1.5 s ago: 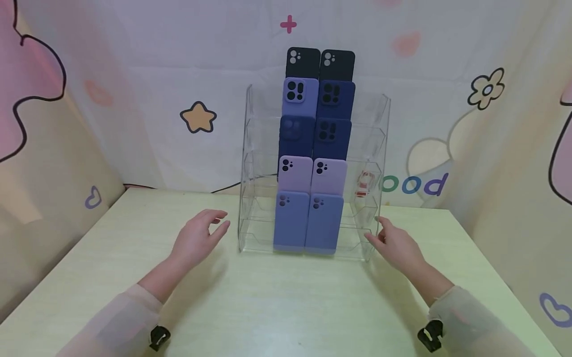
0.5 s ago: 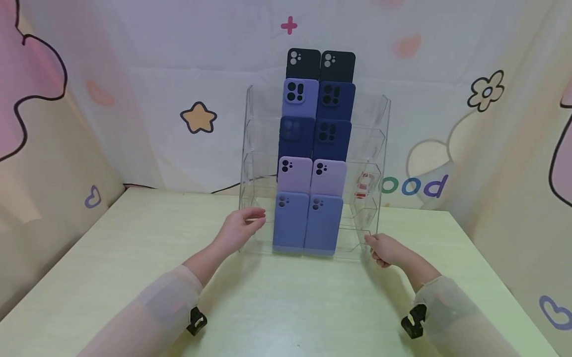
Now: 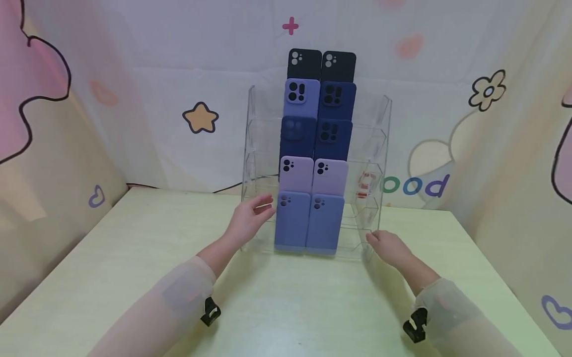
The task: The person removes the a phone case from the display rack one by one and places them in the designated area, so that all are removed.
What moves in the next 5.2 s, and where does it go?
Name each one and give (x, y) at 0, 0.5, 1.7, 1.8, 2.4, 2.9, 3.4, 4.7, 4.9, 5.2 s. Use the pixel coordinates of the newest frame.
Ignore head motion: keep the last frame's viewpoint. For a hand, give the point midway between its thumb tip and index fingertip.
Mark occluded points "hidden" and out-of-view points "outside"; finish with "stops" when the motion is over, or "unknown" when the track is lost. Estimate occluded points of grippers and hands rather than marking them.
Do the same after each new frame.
periwinkle blue phone case: (292, 223) (292, 221) (286, 212) (285, 211) (278, 221) (263, 228) (252, 233) (209, 243) (202, 244) (190, 249)
left hand: (278, 201) (283, 201) (278, 199) (276, 198) (270, 201) (256, 206) (246, 210) (207, 217) (202, 217) (192, 221)

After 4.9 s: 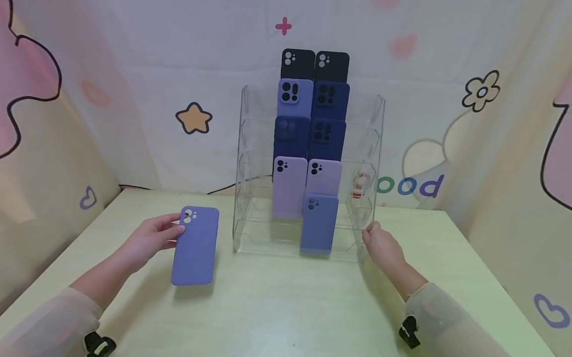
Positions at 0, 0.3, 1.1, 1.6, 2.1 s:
periwinkle blue phone case: (195, 246) (183, 250) (167, 261) (161, 266) (155, 269)
left hand: (195, 218) (184, 222) (174, 232) (169, 236) (164, 239)

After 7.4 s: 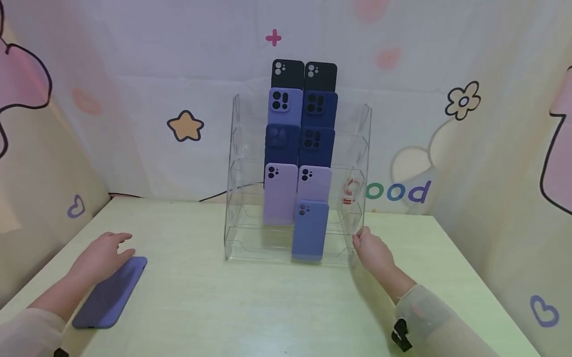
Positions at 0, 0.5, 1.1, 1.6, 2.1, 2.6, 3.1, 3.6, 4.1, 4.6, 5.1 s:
left hand: (146, 241) (181, 233) (205, 231) (226, 229) (245, 229) (265, 226) (281, 225) (292, 217) (300, 217) (306, 222) (299, 216)

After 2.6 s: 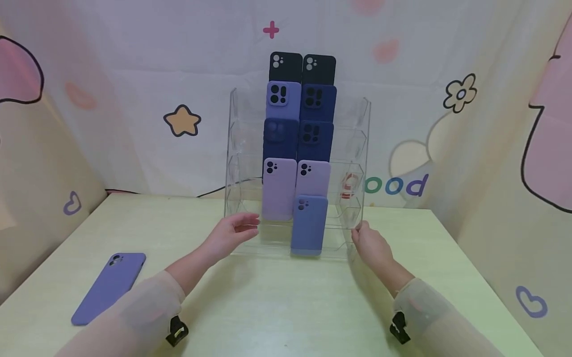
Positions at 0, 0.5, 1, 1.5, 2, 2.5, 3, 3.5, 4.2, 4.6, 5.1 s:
periwinkle blue phone case: (309, 225) (309, 225) (309, 225) (310, 224) (314, 228) (308, 221) (298, 223) (289, 228) (274, 231) (263, 236) (250, 242)
left hand: (264, 221) (280, 220) (291, 212) (299, 212) (304, 218) (298, 211) (289, 210) (282, 214) (267, 216) (258, 220) (245, 224)

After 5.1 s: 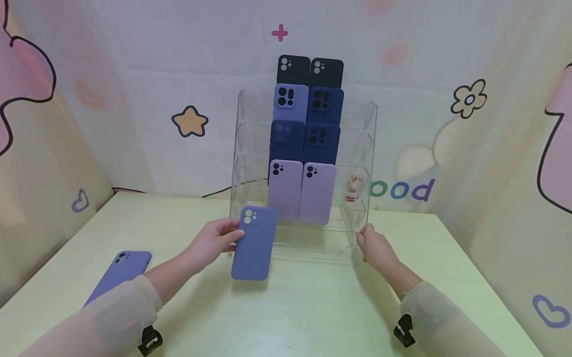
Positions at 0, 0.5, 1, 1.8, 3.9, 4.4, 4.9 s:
periwinkle blue phone case: (255, 243) (235, 254) (212, 267) (187, 275) (157, 288) stops
left hand: (250, 225) (233, 234) (214, 245) (190, 254) (157, 266) (166, 270) (171, 259)

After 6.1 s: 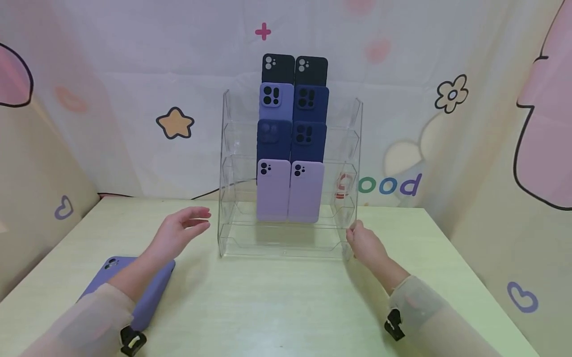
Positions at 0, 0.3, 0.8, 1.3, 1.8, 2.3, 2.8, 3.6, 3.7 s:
left hand: (219, 215) (229, 206) (249, 198) (259, 188) (263, 184) (268, 190) (265, 184) (261, 189) (259, 190)

